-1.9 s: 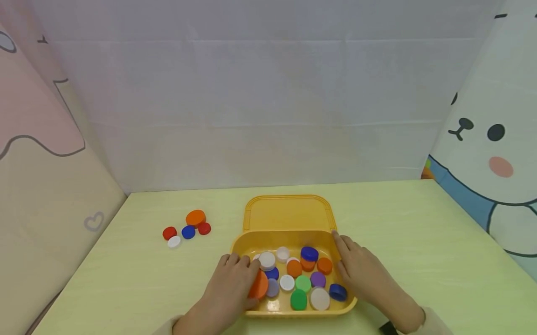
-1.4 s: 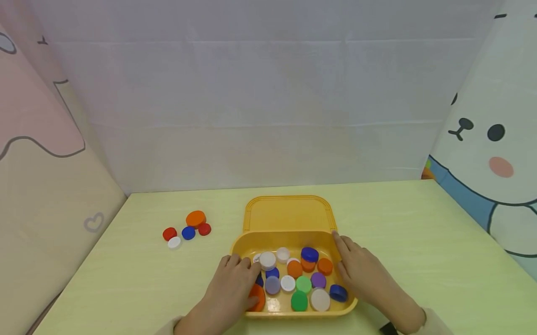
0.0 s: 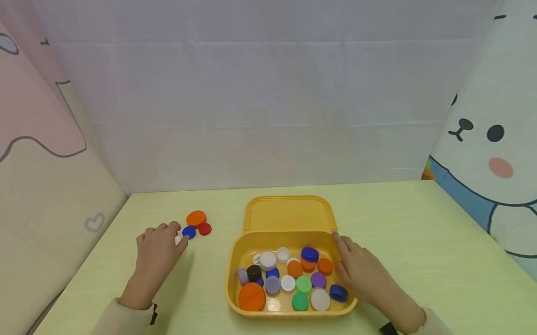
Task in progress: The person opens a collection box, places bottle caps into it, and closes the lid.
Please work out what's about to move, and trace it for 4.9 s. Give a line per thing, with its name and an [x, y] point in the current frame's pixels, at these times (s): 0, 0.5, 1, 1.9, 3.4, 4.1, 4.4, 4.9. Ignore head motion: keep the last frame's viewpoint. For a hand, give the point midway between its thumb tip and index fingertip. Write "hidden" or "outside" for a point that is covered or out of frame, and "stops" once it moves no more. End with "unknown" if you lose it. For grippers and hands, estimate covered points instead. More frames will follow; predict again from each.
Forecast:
white bottle cap: [178, 240] [178, 240] [175, 242] [175, 243] [258, 257] [265, 272] stops
left hand: [182, 235] [168, 244] [171, 248] [172, 247] [255, 262] [263, 276] [263, 276] [254, 264]

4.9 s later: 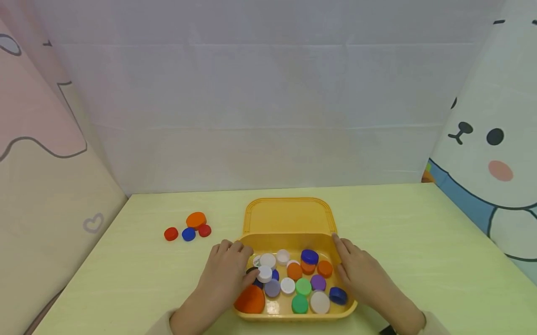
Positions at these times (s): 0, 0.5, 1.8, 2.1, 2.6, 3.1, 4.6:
red bottle cap: [171, 234] [171, 234] [171, 234] [171, 234] [173, 233] [173, 233] [201, 226]
left hand: [253, 266] [224, 247] [171, 233] [168, 236] [170, 239] [169, 240] [198, 232]

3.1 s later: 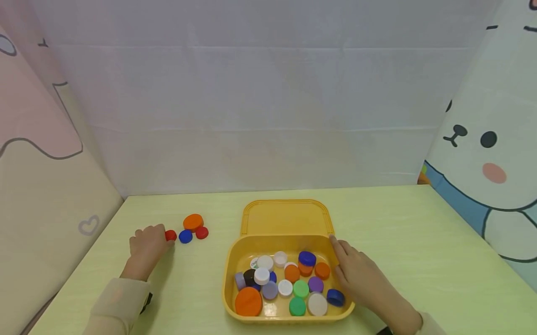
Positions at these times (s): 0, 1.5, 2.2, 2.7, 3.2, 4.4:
red bottle cap: [170, 235] [198, 228] [249, 252] [272, 288] [273, 298] [279, 310]
left hand: [166, 242] [195, 233] [246, 257] [271, 290] [272, 299] [269, 292]

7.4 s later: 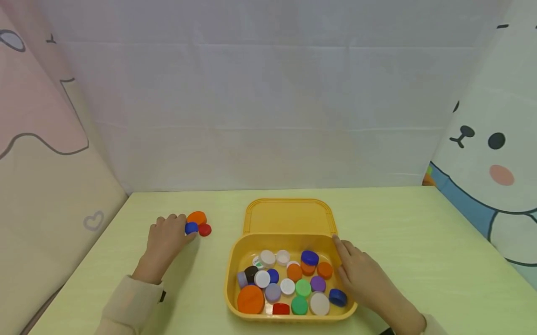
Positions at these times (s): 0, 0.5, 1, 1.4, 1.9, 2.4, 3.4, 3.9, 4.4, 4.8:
blue bottle cap: [191, 229] [218, 224] [255, 240] [269, 255] [275, 267] [276, 269] stops
left hand: [188, 234] [215, 229] [252, 243] [267, 260] [273, 268] [273, 271] [240, 235] [206, 227] [197, 234] [198, 235]

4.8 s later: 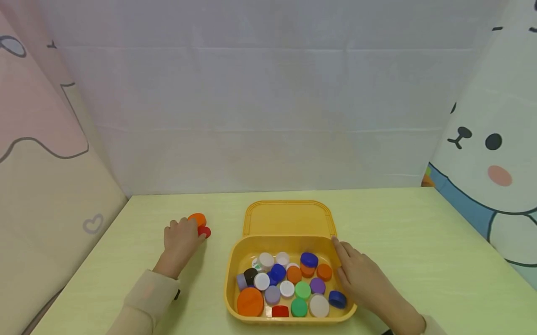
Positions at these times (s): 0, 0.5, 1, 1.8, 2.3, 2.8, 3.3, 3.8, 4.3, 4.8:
dark red bottle cap: [205, 233] [206, 232] [207, 233] [222, 227] [249, 242] [257, 256] [252, 259] [250, 258] stops
left hand: [199, 237] [203, 238] [205, 237] [219, 232] [246, 245] [254, 260] [249, 262] [250, 259] [240, 240] [216, 226]

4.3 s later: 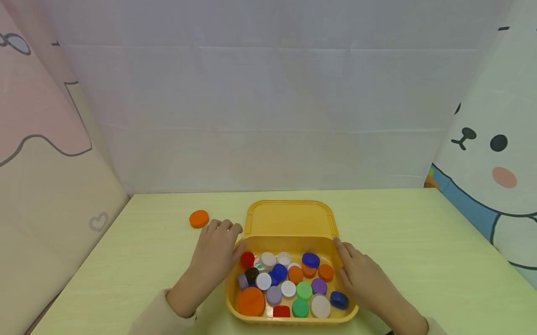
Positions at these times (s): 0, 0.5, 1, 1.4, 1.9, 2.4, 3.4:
left hand: [242, 240] [217, 225] [202, 222] stops

